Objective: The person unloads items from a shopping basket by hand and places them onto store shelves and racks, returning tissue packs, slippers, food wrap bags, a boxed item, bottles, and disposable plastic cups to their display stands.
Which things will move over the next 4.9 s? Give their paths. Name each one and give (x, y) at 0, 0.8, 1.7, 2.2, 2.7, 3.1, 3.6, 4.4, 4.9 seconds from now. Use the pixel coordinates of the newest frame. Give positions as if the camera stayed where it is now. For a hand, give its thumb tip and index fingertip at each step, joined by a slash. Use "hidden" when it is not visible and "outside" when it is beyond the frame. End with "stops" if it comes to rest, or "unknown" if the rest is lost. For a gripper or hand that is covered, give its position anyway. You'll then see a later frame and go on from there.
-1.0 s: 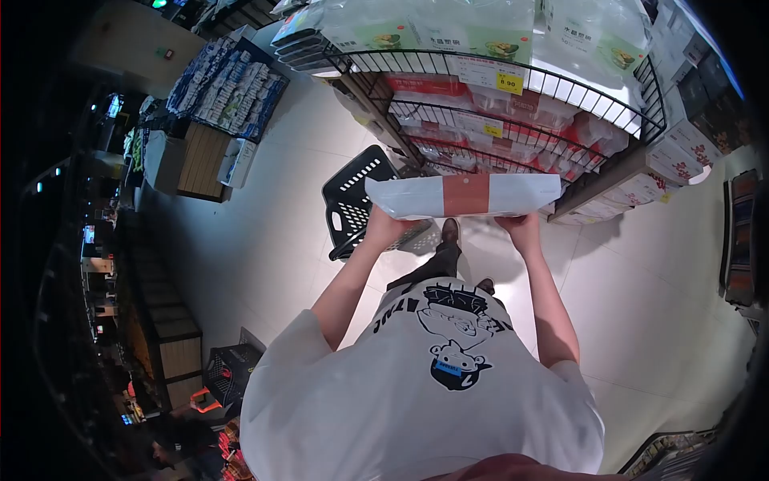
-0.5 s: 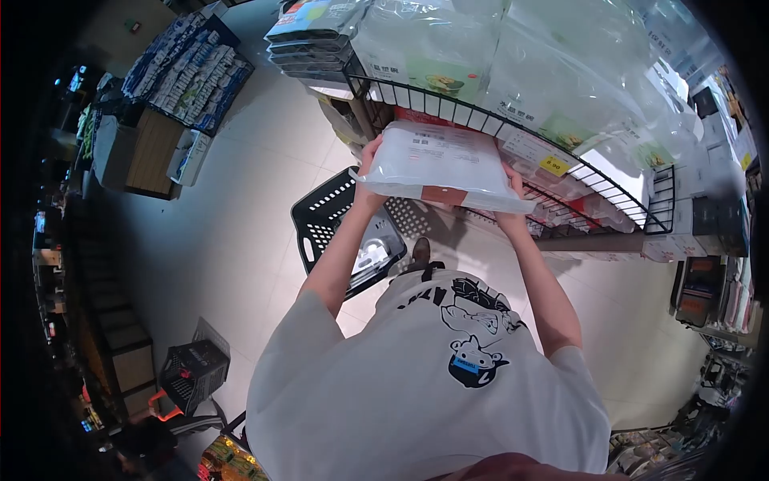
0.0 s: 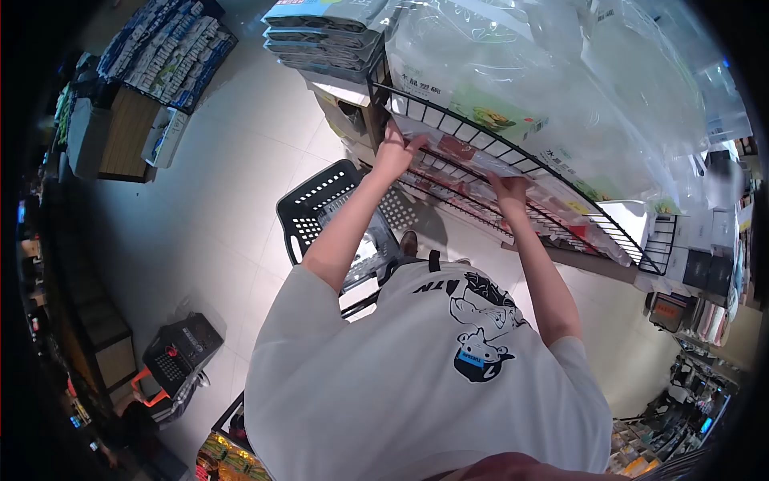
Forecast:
dark plastic shopping basket: (339, 228) (339, 228) (350, 250) (357, 259) (335, 250) (309, 250) (328, 240) stops
clear pack of disposable plastic bowls with green label: (367, 249) (367, 249) (367, 249) (367, 249) (367, 249) (367, 249) (351, 249) (338, 239) (307, 238)
left hand: (423, 138)/(398, 120) (378, 220)/(371, 223) (396, 305)/(385, 305) (404, 300)/(392, 301) (370, 293)/(357, 293) (346, 289)/(346, 285) (330, 257)/(330, 256) (314, 239)/(314, 240) (248, 254)/(252, 256)
right hand: (489, 175)/(496, 179) (496, 215)/(494, 222) (500, 310)/(496, 311) (499, 330)/(496, 330) (477, 300)/(475, 301) (457, 308)/(456, 310) (447, 334)/(447, 335) (440, 294)/(439, 290) (331, 259)/(339, 201)

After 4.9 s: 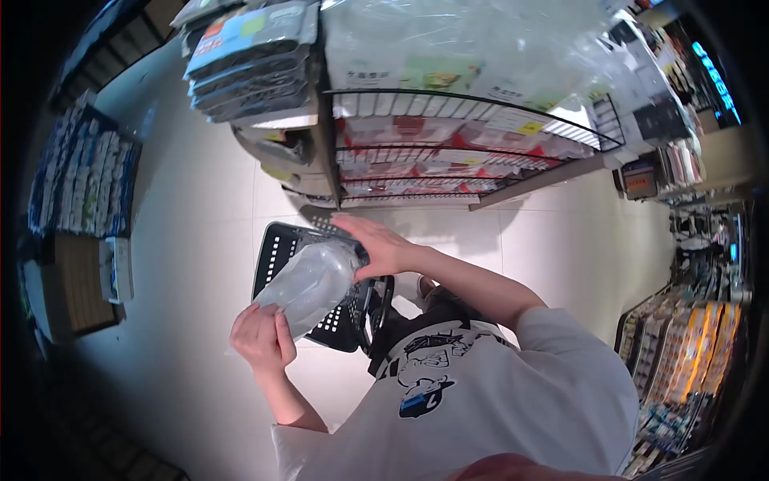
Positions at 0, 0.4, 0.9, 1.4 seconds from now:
clear pack of disposable plastic bowls with green label: (309, 285) (357, 255) (535, 123) (544, 57)
left hand: (278, 313)/(281, 314) (492, 272)/(486, 282) (702, 173)/(692, 166) (679, 85)/(664, 71)
right hand: (355, 281)/(336, 220) (479, 291)/(477, 219) (640, 195)/(659, 173) (648, 126)/(648, 108)

